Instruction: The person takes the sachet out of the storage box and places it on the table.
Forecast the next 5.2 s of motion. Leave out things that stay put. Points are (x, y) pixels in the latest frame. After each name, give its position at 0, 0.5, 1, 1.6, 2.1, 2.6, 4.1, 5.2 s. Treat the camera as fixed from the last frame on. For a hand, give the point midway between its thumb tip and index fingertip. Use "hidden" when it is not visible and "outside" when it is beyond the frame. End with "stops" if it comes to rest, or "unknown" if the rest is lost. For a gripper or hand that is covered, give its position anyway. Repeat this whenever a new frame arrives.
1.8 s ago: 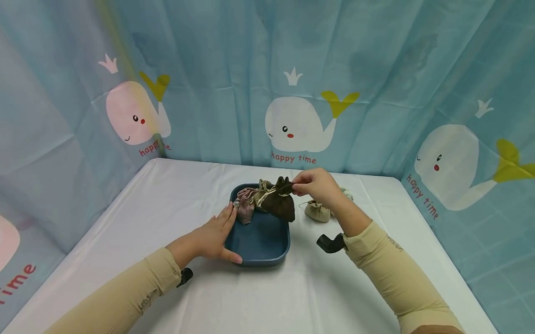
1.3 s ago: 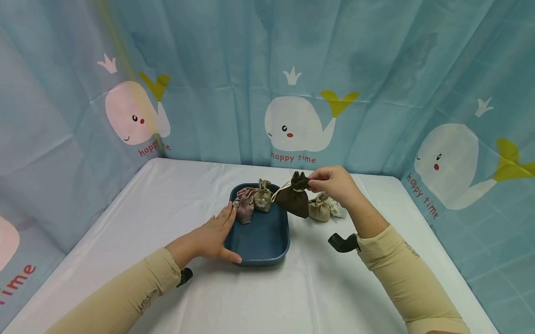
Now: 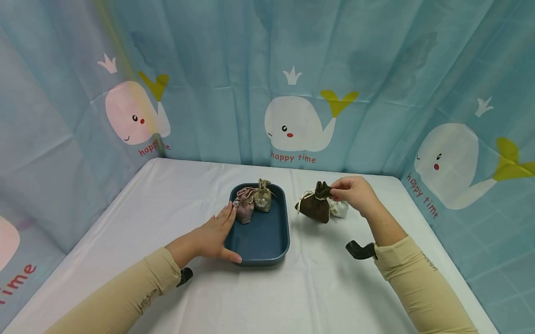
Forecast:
dark brown sachet: (315, 206) (313, 212) (310, 219) (309, 227) stops
right hand: (325, 191) (322, 197) (317, 205) (316, 213) (318, 213) (319, 211) (284, 184) (250, 188)

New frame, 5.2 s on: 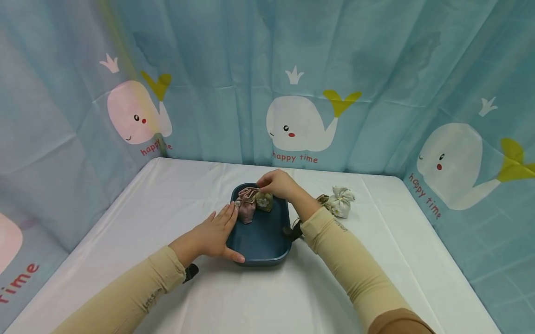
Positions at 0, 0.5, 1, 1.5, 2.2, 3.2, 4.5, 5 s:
pink sachet: (247, 208) (247, 208) (247, 208) (247, 208) (251, 210) (263, 208) (304, 195) (329, 200)
right hand: (252, 188) (250, 190) (250, 195) (247, 196) (250, 193) (263, 189) (312, 173) (339, 178)

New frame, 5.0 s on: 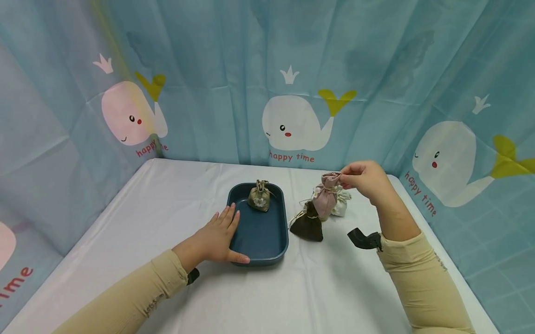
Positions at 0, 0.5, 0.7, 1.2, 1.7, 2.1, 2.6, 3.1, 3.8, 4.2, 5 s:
pink sachet: (325, 199) (337, 209) (338, 214) (336, 221) (330, 224) (330, 226) (333, 217) stops
right hand: (335, 177) (349, 190) (349, 196) (345, 205) (335, 209) (332, 212) (332, 210) (335, 196) (316, 188) (300, 181) (272, 179)

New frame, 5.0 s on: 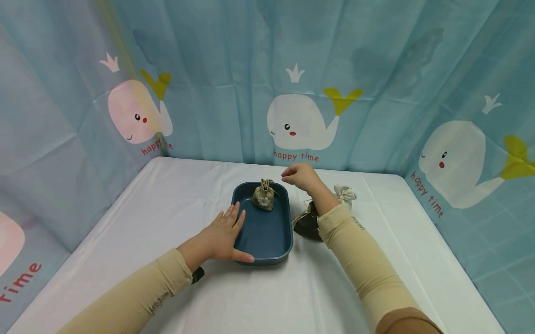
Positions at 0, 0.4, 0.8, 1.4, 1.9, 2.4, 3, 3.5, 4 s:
olive sachet with white flower: (263, 197) (263, 197) (263, 197) (263, 199) (264, 199) (267, 199) (270, 195) (281, 191) (303, 185)
right hand: (277, 178) (268, 179) (264, 182) (262, 188) (263, 188) (266, 186) (271, 179) (284, 175) (309, 167)

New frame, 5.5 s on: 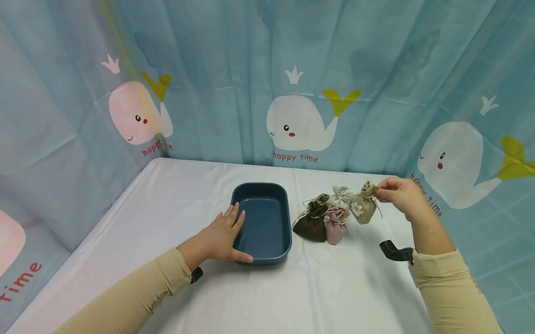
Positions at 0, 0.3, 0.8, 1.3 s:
olive sachet with white flower: (363, 206) (363, 211) (360, 217) hidden
right hand: (373, 191) (373, 196) (369, 203) unknown

